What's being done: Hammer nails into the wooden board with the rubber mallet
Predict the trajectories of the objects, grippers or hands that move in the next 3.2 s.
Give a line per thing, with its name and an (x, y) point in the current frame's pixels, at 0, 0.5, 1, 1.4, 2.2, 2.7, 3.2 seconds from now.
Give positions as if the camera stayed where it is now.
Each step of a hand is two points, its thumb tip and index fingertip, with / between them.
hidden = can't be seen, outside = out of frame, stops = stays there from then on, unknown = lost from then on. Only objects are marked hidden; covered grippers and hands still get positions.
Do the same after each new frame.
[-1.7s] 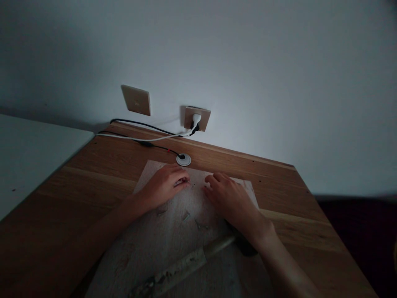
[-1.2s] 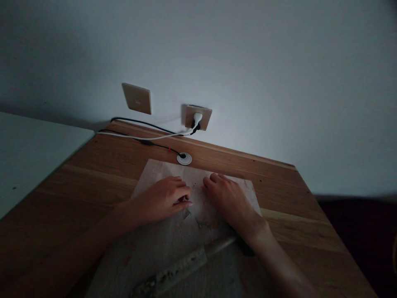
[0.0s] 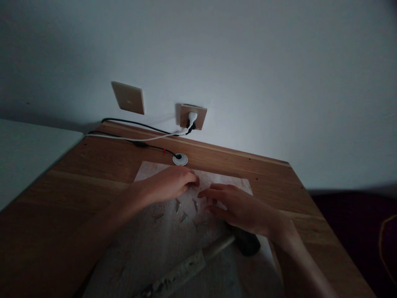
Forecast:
small metal nail: hidden hidden hidden hidden (194, 195) (201, 206) (201, 206)
left hand: (187, 184)/(197, 190) (185, 182)/(191, 192) (189, 184)/(189, 187) (196, 184)/(190, 184) (190, 190)/(184, 193) (185, 185)/(185, 192) (186, 185)/(187, 190)
right hand: (208, 206)/(198, 203) (224, 192)/(226, 192) (224, 187)/(227, 196) (227, 187)/(225, 195) (212, 204)/(208, 208) (217, 197)/(210, 201) (212, 200)/(209, 206)

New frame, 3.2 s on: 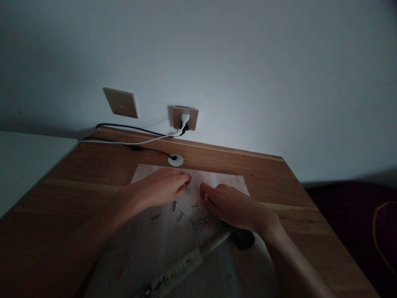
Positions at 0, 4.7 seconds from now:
wooden board: (182, 232) (28, 249)
left hand: (181, 185)/(182, 190) outside
right hand: (206, 198)/(204, 204) (129, 289)/(140, 247)

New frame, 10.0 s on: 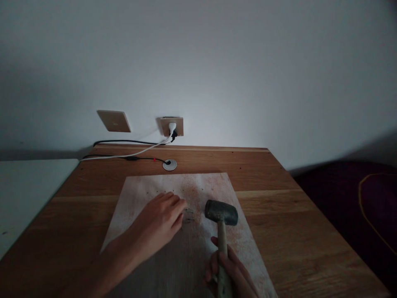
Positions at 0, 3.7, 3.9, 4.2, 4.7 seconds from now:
rubber mallet: (222, 244) hidden hidden (260, 187) (257, 187)
left hand: (178, 214)/(184, 217) (210, 188)/(211, 191) (210, 188)/(212, 191) (210, 189)/(214, 188) (210, 191)/(217, 183)

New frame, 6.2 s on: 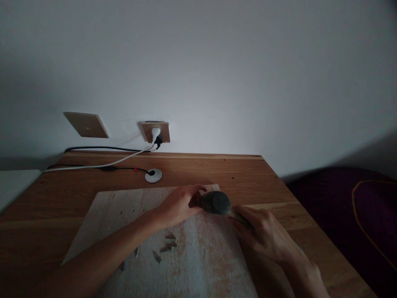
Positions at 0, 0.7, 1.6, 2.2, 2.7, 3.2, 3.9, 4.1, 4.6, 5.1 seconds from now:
right hand: (232, 221)/(232, 222) (231, 217)/(232, 218) (233, 216)/(233, 216) (232, 218)/(229, 214) (234, 217)/(232, 214) (236, 215)/(237, 215) (233, 217)/(233, 218) (233, 218)/(234, 218) (233, 218)/(234, 219) (233, 218)/(235, 221)

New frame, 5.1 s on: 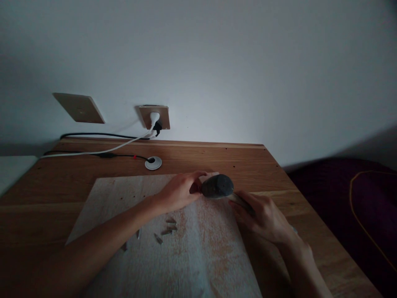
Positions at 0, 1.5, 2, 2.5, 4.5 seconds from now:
rubber mallet: (241, 203) hidden (226, 224) (225, 226) hidden
left hand: (201, 193)/(212, 178) (200, 194)/(209, 170) stops

